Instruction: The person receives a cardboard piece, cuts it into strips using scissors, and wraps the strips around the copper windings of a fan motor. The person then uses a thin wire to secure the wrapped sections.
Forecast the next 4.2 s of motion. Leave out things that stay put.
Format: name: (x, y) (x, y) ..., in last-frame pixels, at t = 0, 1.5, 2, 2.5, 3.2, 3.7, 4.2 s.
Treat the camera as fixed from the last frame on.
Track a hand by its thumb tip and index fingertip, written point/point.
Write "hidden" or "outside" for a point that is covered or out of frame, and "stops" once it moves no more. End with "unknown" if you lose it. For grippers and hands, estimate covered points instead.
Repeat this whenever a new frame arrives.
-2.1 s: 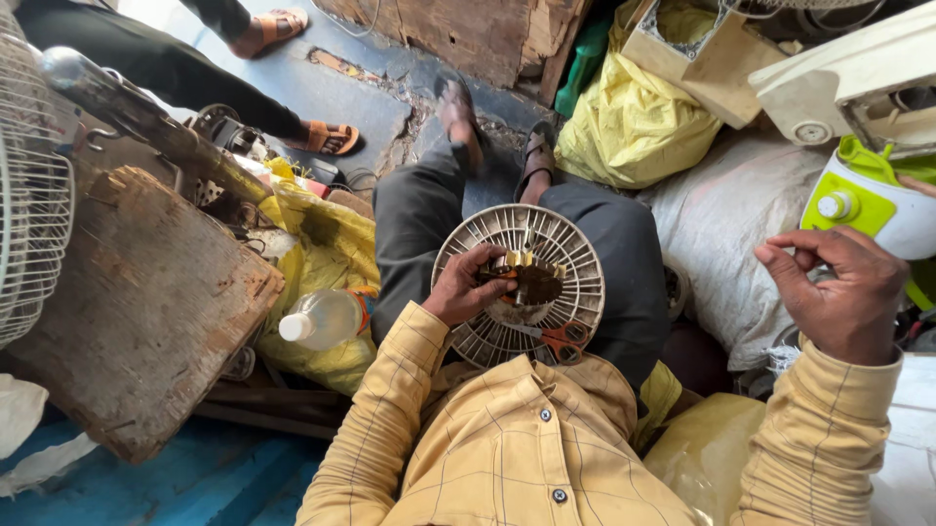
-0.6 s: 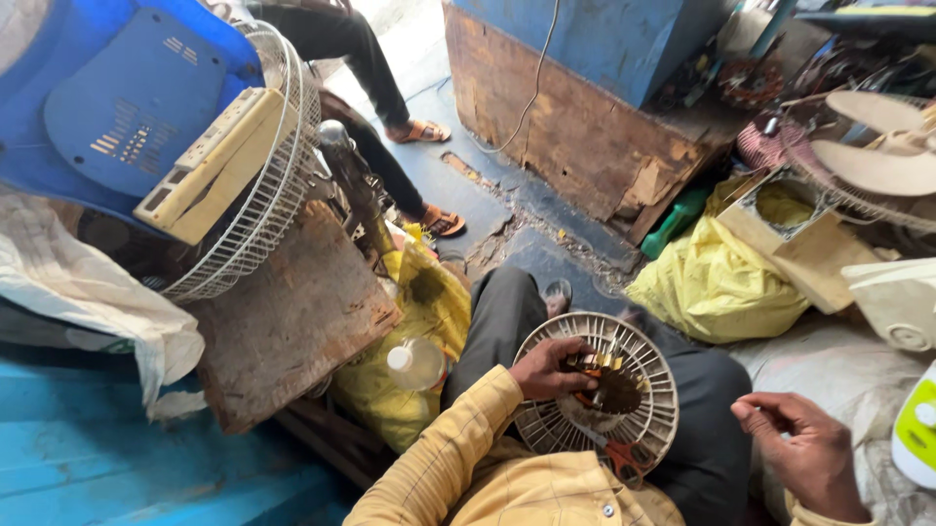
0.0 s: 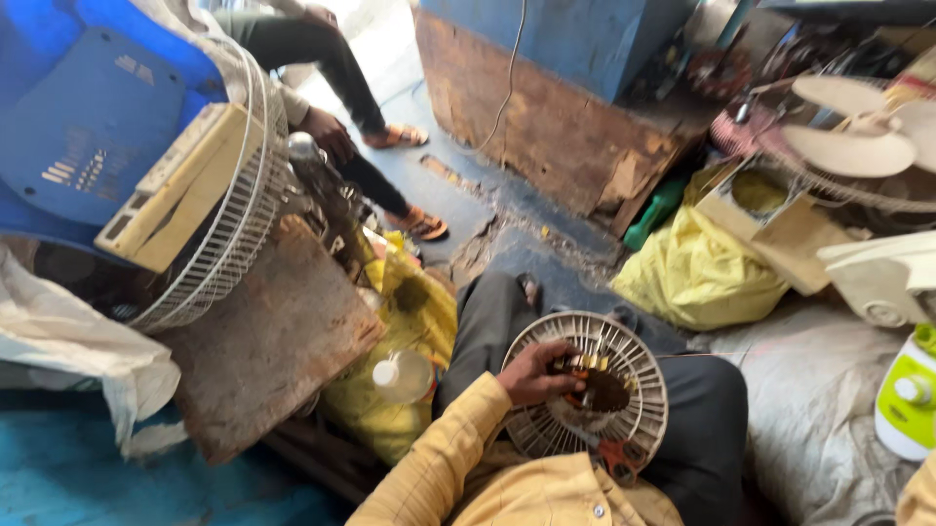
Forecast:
fan motor stator with copper windings: (595, 384) (594, 381) (596, 379) (595, 380) (591, 399) stops
left hand: (580, 388)/(584, 362) (582, 385)/(583, 356) (582, 384)/(586, 359) (580, 384)/(586, 357) (574, 405)/(585, 394) (574, 400)/(571, 399) (529, 366)/(526, 359)
right hand: (899, 309)/(877, 303) (816, 255)/(862, 192) (803, 269)/(837, 240) (675, 374)/(697, 346) (672, 432)/(682, 413) (658, 398)/(672, 383) (622, 375)/(619, 367)

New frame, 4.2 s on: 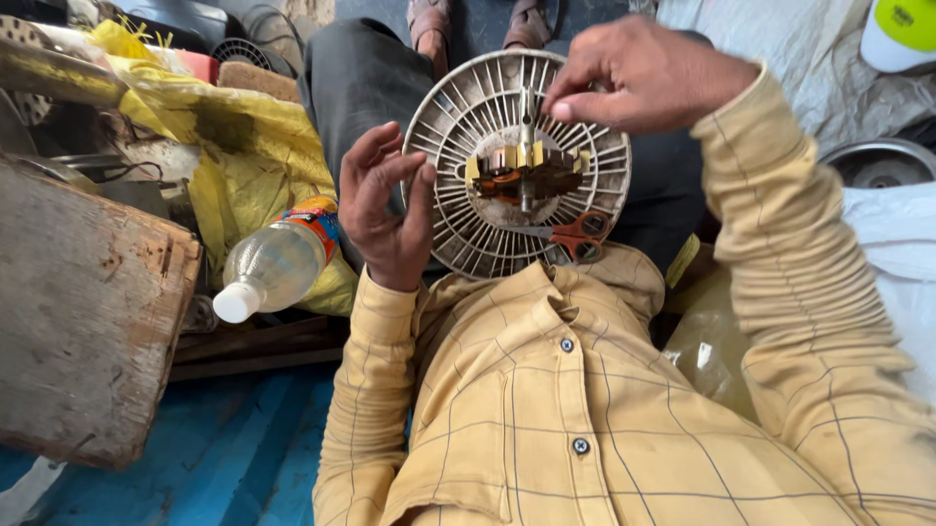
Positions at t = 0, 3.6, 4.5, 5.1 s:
left hand: (429, 165)/(421, 156) (447, 1)/(443, 10) (500, 93)/(492, 86) (518, 95)/(518, 80)
right hand: (560, 117)/(553, 101) (490, 109)/(497, 92) (520, 61)/(534, 50) (552, 168)/(560, 155)

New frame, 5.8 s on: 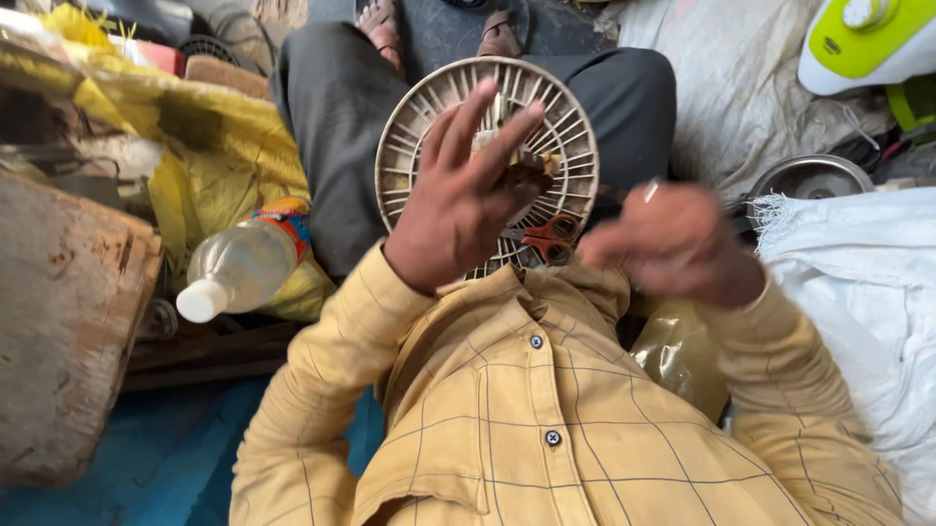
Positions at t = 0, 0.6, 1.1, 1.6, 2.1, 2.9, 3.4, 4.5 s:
fan motor stator with copper windings: (519, 169) (504, 175) (510, 170) (497, 173) (491, 164) (503, 164) (508, 162) (491, 169)
left hand: (518, 202)/(529, 191) (499, 213)/(509, 196) (512, 209)/(517, 194) (491, 190)/(471, 102) (492, 191)/(467, 115) (490, 174)/(494, 151) (491, 165)/(493, 149) (483, 124)/(482, 107)
right hand: (616, 257)/(587, 247) (597, 182)/(587, 171) (592, 94)/(602, 94) (531, 67)/(543, 65) (522, 171)/(534, 153) (525, 171)/(525, 147) (536, 154)/(528, 138) (534, 201)/(542, 216)

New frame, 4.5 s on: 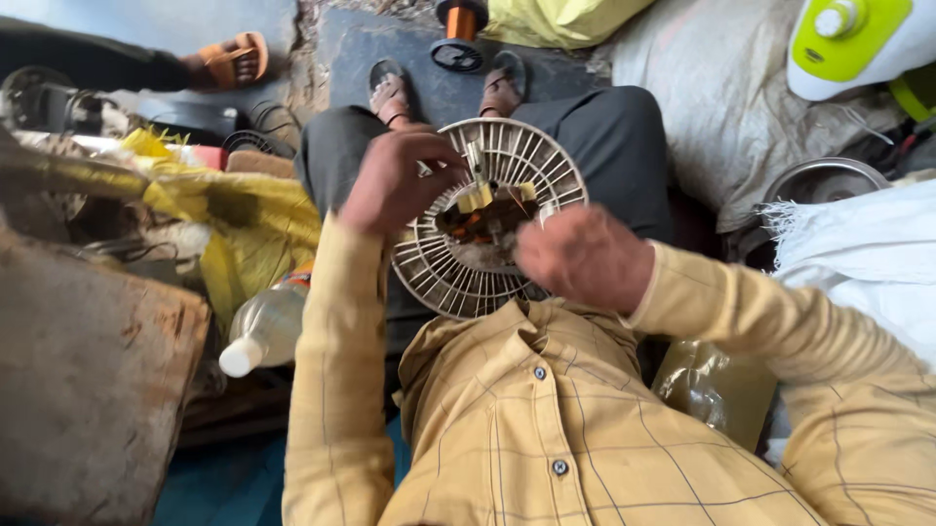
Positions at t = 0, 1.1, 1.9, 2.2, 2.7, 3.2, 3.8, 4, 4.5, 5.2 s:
fan motor stator with copper windings: (488, 215) (499, 207) (496, 203) (490, 213) (490, 213) (493, 206) (489, 207) (486, 214) (495, 200) (497, 191)
left hand: (475, 176)/(473, 161) (502, 238)/(509, 221) (499, 235)/(503, 225) (496, 156)/(485, 142) (478, 170)/(468, 157) (493, 235)/(497, 224) (505, 233)/(503, 223) (456, 212)/(451, 196) (497, 191)/(490, 180) (495, 184)/(487, 177)
right hand: (530, 239)/(540, 251) (572, 182)/(580, 173) (537, 170)/(539, 164) (488, 163)/(516, 149) (499, 122)/(509, 118) (524, 170)/(528, 161) (545, 153)/(551, 150) (519, 123)/(520, 112) (519, 177)/(524, 168) (518, 177)/(517, 155)

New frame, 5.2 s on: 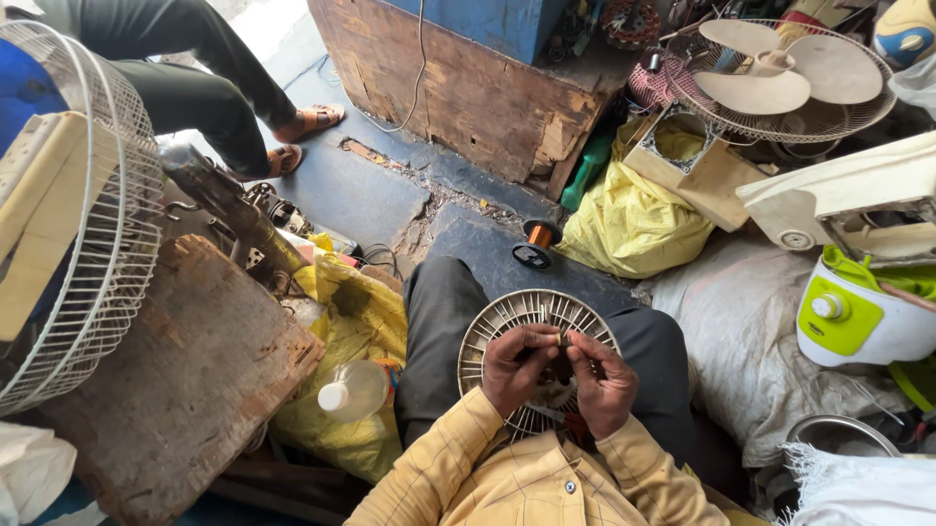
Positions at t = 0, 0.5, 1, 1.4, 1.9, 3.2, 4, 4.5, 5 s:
spool of thin copper wire: (538, 240) (538, 240) (538, 240) (538, 240) (538, 240) (538, 240) (524, 229) (533, 241) (518, 229)
left hand: (557, 350)/(552, 342) (549, 342)/(551, 335) (549, 351)/(551, 341) (547, 363)/(558, 351) (560, 332)/(556, 321) (567, 322)/(555, 317) (555, 383)/(581, 367) (564, 331)/(552, 320) (550, 350)/(553, 343)
right hand: (573, 354)/(576, 336) (575, 341)/(576, 329) (584, 355)/(582, 339) (579, 357)/(555, 340) (560, 322)/(581, 332) (587, 269)/(597, 278) (614, 405)/(618, 398) (565, 306)/(583, 307) (578, 287)/(581, 288)

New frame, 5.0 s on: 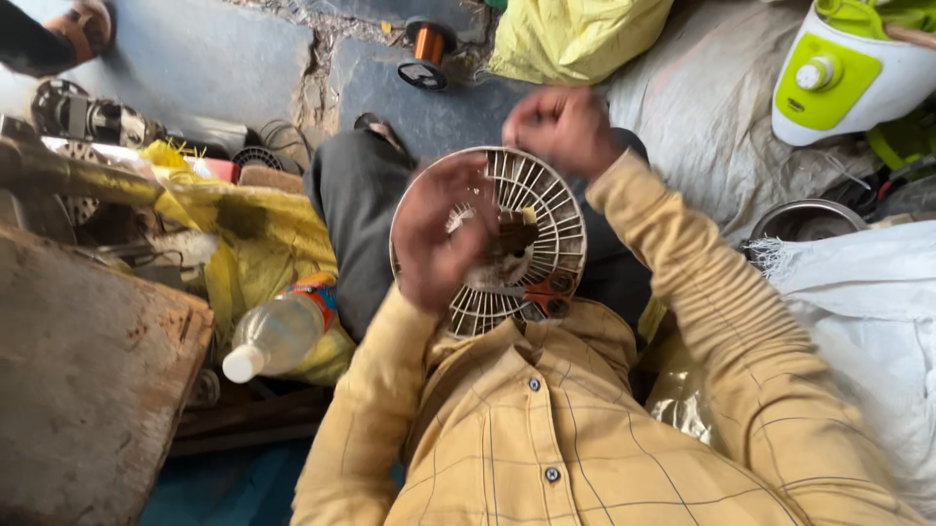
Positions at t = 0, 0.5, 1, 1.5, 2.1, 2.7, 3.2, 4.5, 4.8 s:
spool of thin copper wire: (429, 50) (379, 43) (359, 37) (361, 47) (355, 68) (330, 58) (312, 52) (305, 110) (318, 104)
left hand: (484, 222)/(486, 213) (493, 264)/(507, 245) (502, 161)/(478, 157) (503, 257)/(499, 252) (499, 251)/(504, 232) (486, 226)/(486, 215) (500, 183)/(489, 170) (487, 263)/(500, 240) (521, 254)/(529, 220)
right hand: (509, 122)/(514, 122) (561, 245)/(564, 237) (503, 123)/(524, 112) (537, 184)/(541, 182) (561, 248)/(560, 245) (533, 285)/(533, 283) (493, 151)/(513, 156) (512, 194)/(517, 190) (515, 165)/(521, 152)

